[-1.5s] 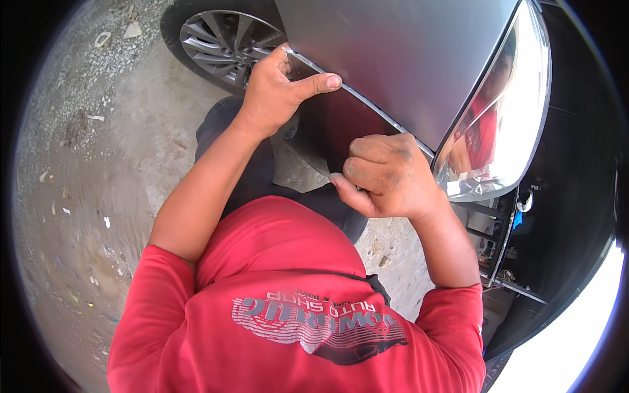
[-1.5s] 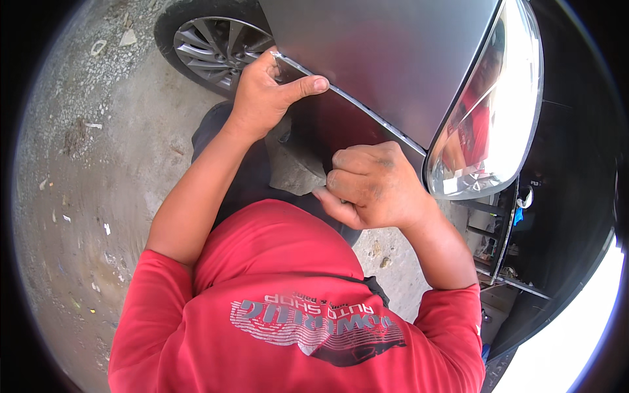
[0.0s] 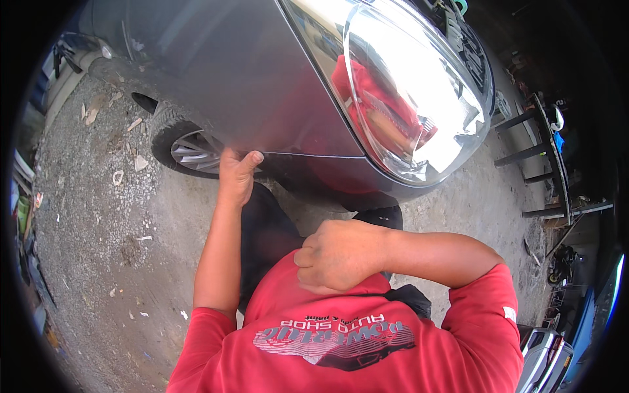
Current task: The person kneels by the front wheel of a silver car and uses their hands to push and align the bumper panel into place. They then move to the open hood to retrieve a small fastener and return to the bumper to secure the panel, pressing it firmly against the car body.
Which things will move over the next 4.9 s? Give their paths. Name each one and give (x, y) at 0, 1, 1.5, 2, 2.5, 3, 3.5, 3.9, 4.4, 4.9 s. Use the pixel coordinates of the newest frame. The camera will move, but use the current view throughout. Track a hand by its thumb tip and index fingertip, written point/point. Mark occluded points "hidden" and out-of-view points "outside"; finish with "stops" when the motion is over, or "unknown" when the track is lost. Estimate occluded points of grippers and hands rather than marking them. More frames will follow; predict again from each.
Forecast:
handful of dark clips and screws: hidden hidden hidden (313, 236) (310, 242) (303, 231) (303, 222) (304, 220) (295, 227) (299, 231)
small dark fastener: hidden hidden hidden hidden hidden (308, 237) (281, 230) (279, 230) (273, 236) (276, 240)
left hand: (257, 152)/(256, 138) (225, 147)/(235, 129) (222, 152)/(225, 141) (297, 251)/(293, 226) (305, 256)/(303, 234) (304, 246)/(299, 232) (277, 239)/(272, 228) (276, 240)/(271, 230) (272, 246)/(264, 233) (276, 250)/(268, 238)
right hand: (309, 284)/(326, 270) (342, 253)/(359, 247) (319, 217)/(327, 243) (313, 207)/(289, 229) (317, 202)/(284, 225) (315, 202)/(289, 222) (290, 232)/(287, 227) (288, 232)/(288, 230) (282, 238)/(284, 232) (286, 240)/(291, 238)

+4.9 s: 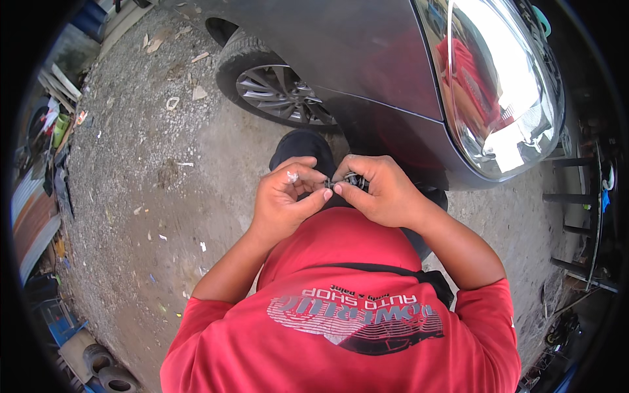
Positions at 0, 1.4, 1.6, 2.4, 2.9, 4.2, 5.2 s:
left hand: (325, 195)/(321, 180) (328, 81)/(343, 71) (328, 82)/(342, 72) (314, 86)/(338, 75) (308, 88)/(325, 77) (302, 88)/(321, 75) (311, 81)/(331, 72)

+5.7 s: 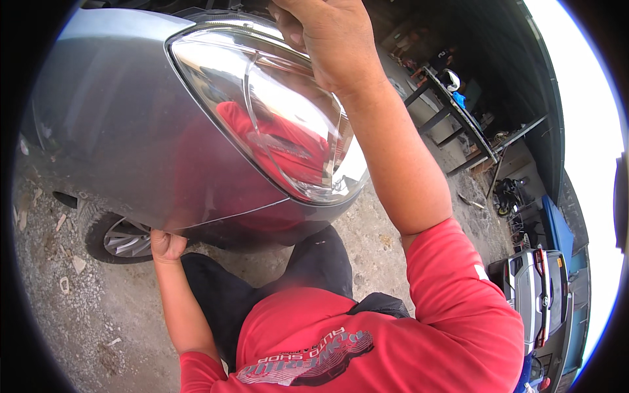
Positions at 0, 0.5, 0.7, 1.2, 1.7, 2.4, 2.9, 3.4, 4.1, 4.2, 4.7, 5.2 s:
left hand: (159, 221)/(169, 198) (165, 223)/(173, 200) (165, 223)/(174, 200) (158, 214)/(170, 193) (162, 224)/(164, 204) (173, 235)/(168, 206) (165, 226)/(163, 201) (165, 223)/(168, 200) (172, 223)/(174, 200) (171, 225)/(171, 201) (182, 217)/(180, 198) (185, 219)/(184, 196)

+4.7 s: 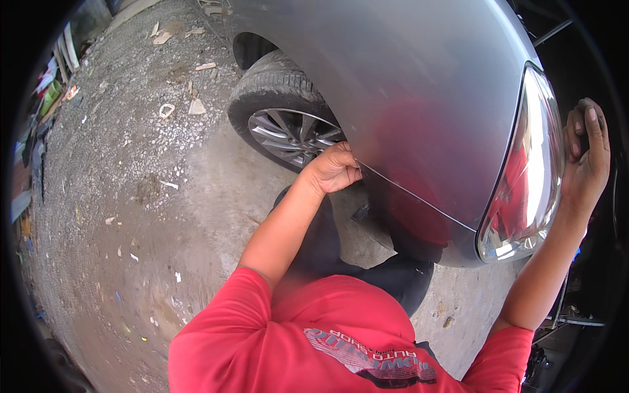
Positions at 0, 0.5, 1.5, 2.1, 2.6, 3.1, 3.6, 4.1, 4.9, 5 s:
left hand: (362, 159)/(373, 144) (364, 164)/(377, 146) (362, 168)/(381, 143) (365, 165)/(380, 148) (345, 159)/(367, 147) (335, 157)/(357, 132) (344, 166)/(359, 136) (354, 178)/(365, 149) (346, 164)/(353, 145) (344, 162)/(352, 142)
right hand: (587, 111)/(577, 95) (588, 113)/(579, 99) (588, 114)/(578, 98) (588, 115)/(579, 100) (587, 109)/(576, 94) (570, 96)/(560, 91) stops

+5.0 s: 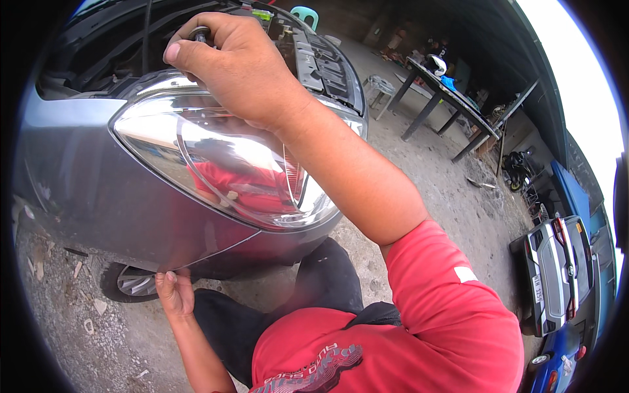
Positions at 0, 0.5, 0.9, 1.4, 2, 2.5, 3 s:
left hand: (167, 274)/(165, 251) (164, 271)/(165, 255) (168, 271)/(168, 255) (160, 272)/(161, 252) (168, 289)/(163, 261) (176, 277)/(171, 271) (162, 281)/(160, 258)
right hand: (174, 56)/(172, 60) (174, 56)/(173, 60) (170, 61)/(171, 65) (172, 60)/(171, 67) (168, 64)/(171, 67) (164, 53)/(166, 67) (177, 53)/(167, 74)

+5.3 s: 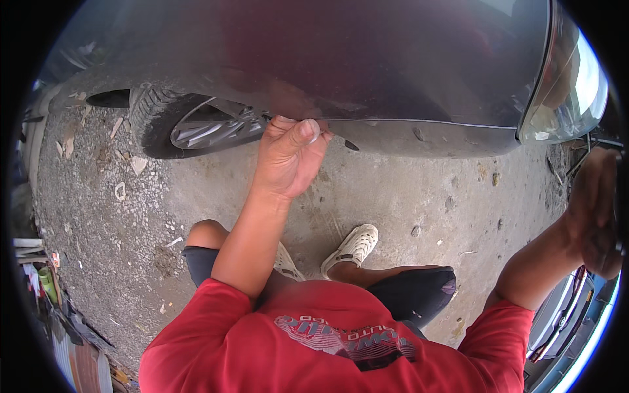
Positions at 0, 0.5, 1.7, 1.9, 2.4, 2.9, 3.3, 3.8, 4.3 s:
handful of dark clips and screws: hidden (333, 191) (293, 191) (293, 191) (293, 191) (293, 191) (293, 191) hidden hidden
left hand: (310, 126)/(309, 119) (336, 121)/(343, 103) (292, 149)/(293, 121) (295, 149)/(296, 140) (287, 152)/(287, 146) (282, 152)/(282, 150) (281, 149)/(278, 152) (340, 140)/(321, 94) (346, 126)/(327, 112)
right hand: (561, 289)/(558, 268) (325, 199)/(329, 198) (291, 155)/(290, 144) (296, 154)/(295, 145) (294, 153)/(295, 147) (292, 152)/(293, 147) (290, 151)/(292, 145) (348, 119)/(329, 97) (344, 107)/(312, 75)

